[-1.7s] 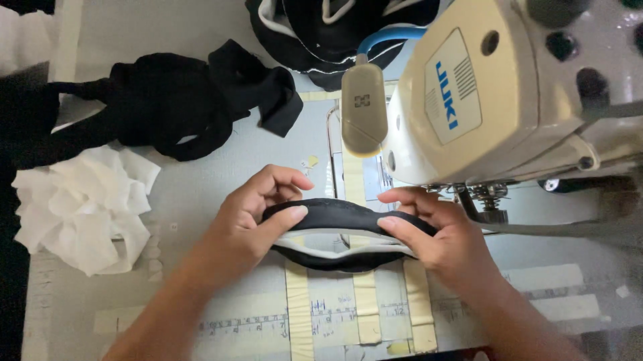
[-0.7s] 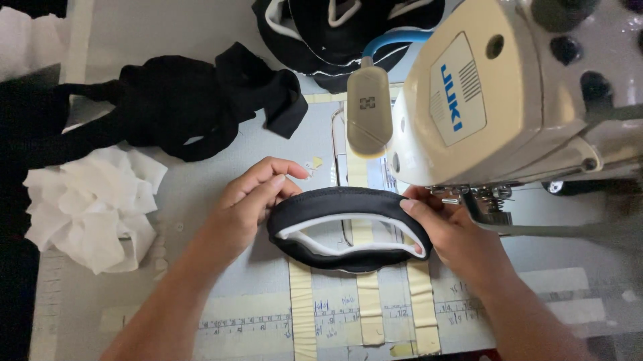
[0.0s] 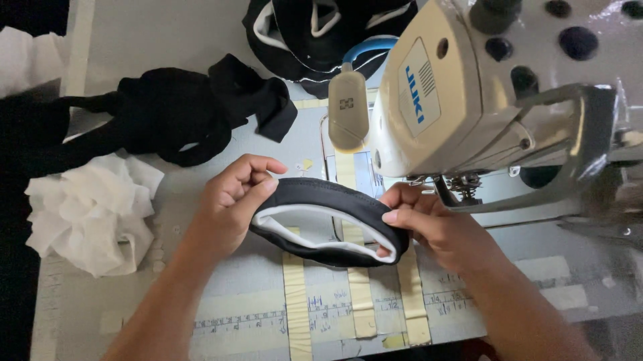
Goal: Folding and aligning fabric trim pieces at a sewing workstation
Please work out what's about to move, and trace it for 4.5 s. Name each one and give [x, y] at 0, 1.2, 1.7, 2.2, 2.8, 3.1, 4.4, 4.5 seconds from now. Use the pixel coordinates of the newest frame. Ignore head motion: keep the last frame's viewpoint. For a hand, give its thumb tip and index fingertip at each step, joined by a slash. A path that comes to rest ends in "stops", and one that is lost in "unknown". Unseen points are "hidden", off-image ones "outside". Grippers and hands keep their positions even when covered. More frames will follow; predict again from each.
black fabric band with white lining: [330, 221] [343, 297] [322, 295] [309, 305] [268, 294] [269, 318] [284, 355] [295, 351]
left hand: [270, 181]/[282, 167] [223, 285]/[253, 245] [224, 300]/[229, 238] [303, 295]/[251, 234] [251, 287]/[218, 234] [219, 326]/[186, 258] [195, 303]/[228, 246] [213, 291]/[236, 235]
right hand: [381, 218]/[377, 215] [480, 311]/[432, 234] [453, 309]/[402, 243] [377, 330]/[376, 296] outside/[323, 348] [372, 276]/[358, 290] outside outside

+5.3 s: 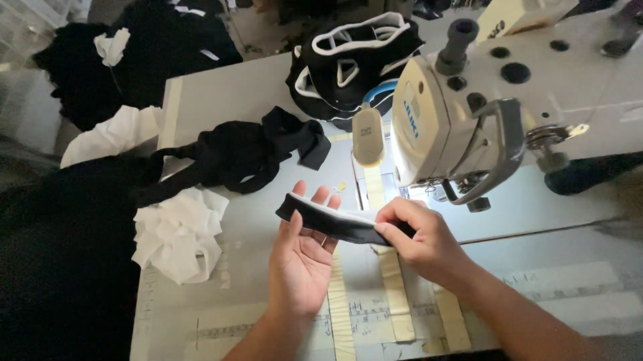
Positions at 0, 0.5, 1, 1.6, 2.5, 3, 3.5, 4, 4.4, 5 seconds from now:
black fabric band with white lining: [340, 223] [330, 210] [245, 155] [372, 46] [348, 68] [348, 68] [348, 68] [348, 68] [348, 68] hidden
black fabric loop: [301, 137] [301, 137] [301, 137] [301, 137] [301, 167] [390, 283] [374, 280] [364, 282] [399, 306] [399, 306]
white fabric loop: hidden hidden hidden hidden hidden hidden hidden hidden [201, 322] outside
flat white fabric strip: hidden hidden hidden hidden hidden hidden hidden hidden [245, 273] [310, 335]
left hand: [298, 217]/[302, 187] [281, 206]/[287, 180] [210, 129]/[225, 111] [329, 11]/[336, 9] [304, 167]/[301, 171] [351, 276]/[349, 262] [345, 169]/[344, 158] [186, 235]/[174, 225] [216, 258]/[227, 248] outside
right hand: [379, 225]/[382, 233] [394, 228]/[382, 213] [378, 249]/[366, 242] [389, 292]/[391, 295] outside [429, 289]/[426, 271] [414, 227]/[408, 222] [428, 287]/[423, 290] [454, 312]/[444, 296] outside

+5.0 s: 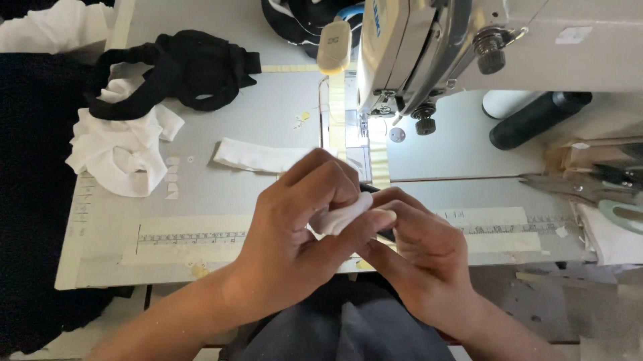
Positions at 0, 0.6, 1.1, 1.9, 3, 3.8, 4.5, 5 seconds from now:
black fabric loop: [374, 193] [374, 193] [374, 193] [374, 193] [374, 193] [373, 244] [263, 274] [307, 261]
white fabric loop: [340, 215] [327, 206] [287, 200] [287, 200] [287, 200] [287, 200] [287, 200] [361, 216]
flat white fabric strip: [263, 157] [283, 157] [189, 147] stops
left hand: [382, 213]/[333, 222] [285, 173]/[276, 151] [289, 190]/[293, 159] [283, 230]/[279, 172] [257, 267]/[258, 244] [313, 218]/[299, 237] [259, 268]/[276, 253] [328, 237]/[334, 242]
right hand: [361, 239]/[350, 219] [374, 207]/[361, 191] [397, 200]/[392, 183] [465, 273]/[457, 232] [531, 336]/[504, 264] [447, 228]/[441, 241] [310, 225]/[318, 197] [381, 204]/[365, 200]

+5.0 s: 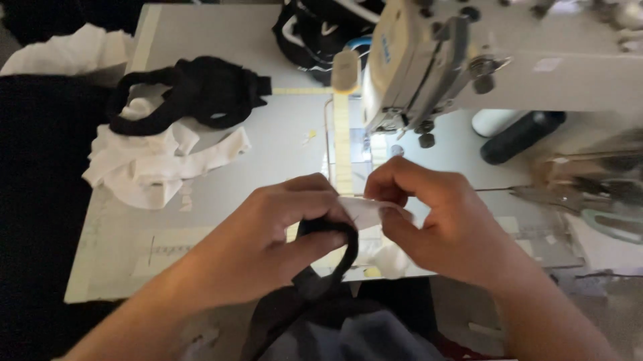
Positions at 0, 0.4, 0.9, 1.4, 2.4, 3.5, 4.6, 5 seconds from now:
black fabric loop: [327, 256] [293, 251] [327, 272] [370, 282] [353, 273] [379, 269] [448, 271] [422, 278]
white fabric loop: [370, 219] [361, 227] [379, 252] [392, 236] [400, 254] [368, 278] [448, 290] [434, 299]
left hand: [342, 236]/[348, 240] [287, 229]/[301, 238] [337, 260]/[350, 257] [385, 266]/[389, 261] [356, 261]/[363, 263] [373, 239]/[377, 269] [403, 259]/[367, 273] [383, 255]/[339, 272]
right hand: [385, 210]/[371, 206] [417, 215]/[397, 205] [403, 252]/[400, 258] [396, 232]/[381, 235] [411, 245]/[403, 233] [440, 253]/[434, 275] [513, 248]/[529, 270] [493, 267]/[522, 290]

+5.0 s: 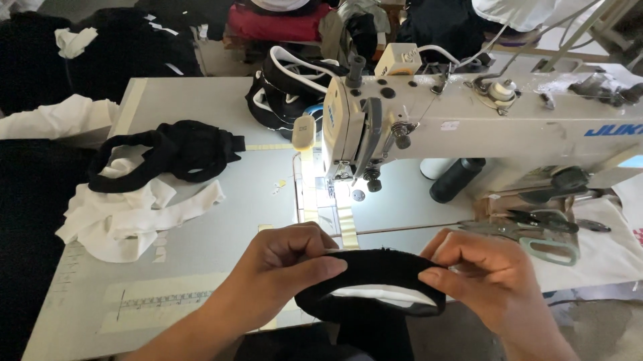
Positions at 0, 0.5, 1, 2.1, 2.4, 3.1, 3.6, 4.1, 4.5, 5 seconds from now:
black fabric loop: [372, 281] [361, 274] [290, 251] [296, 221] [302, 216] [305, 206] [309, 210] [312, 211] [313, 212] [311, 201]
white fabric loop: [380, 295] [361, 286] [286, 262] [292, 222] [300, 216] [300, 205] [305, 213] [314, 217] [314, 217] [301, 186]
left hand: [341, 263]/[307, 278] [329, 258]/[343, 218] [305, 214]/[302, 216] [301, 187]/[299, 189] [314, 175]/[302, 178] [324, 164]/[333, 157] [313, 187]/[319, 182] [317, 219]/[320, 189] [321, 215]/[324, 189] [320, 208]/[321, 208]
right hand: [425, 270]/[448, 288] [409, 270]/[428, 279] [332, 258]/[347, 263] [328, 228]/[321, 213] [331, 223]/[322, 215] [330, 223]/[322, 207] [329, 229]/[323, 217] [335, 232]/[331, 229] [330, 234]/[324, 225] [331, 233]/[325, 222]

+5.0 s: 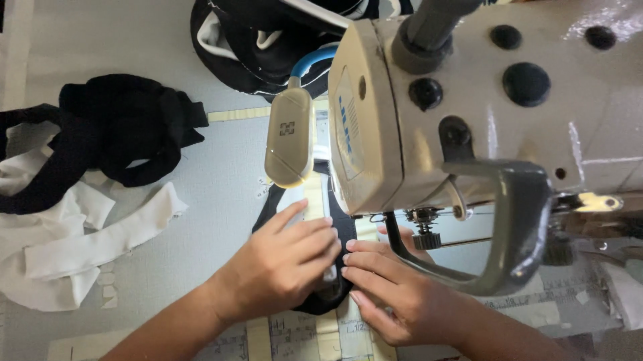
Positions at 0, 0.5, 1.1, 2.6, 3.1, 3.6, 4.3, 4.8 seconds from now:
black fabric loop: [316, 236] [312, 231] [315, 231] [319, 233] [369, 278] [368, 306] [411, 330] [391, 315]
white fabric loop: [297, 209] [294, 214] [293, 209] [302, 205] [342, 286] [337, 289] [361, 351] [368, 300]
left hand: [334, 261]/[335, 251] [327, 283]/[325, 281] [334, 267]/[339, 255] [255, 278]/[261, 226] [374, 343]/[335, 325] [320, 344]/[315, 350] outside outside
right hand: [354, 293]/[343, 273] [367, 285]/[356, 280] [353, 299]/[345, 282] outside/[374, 341] [398, 327]/[392, 305] outside/[371, 309] outside outside

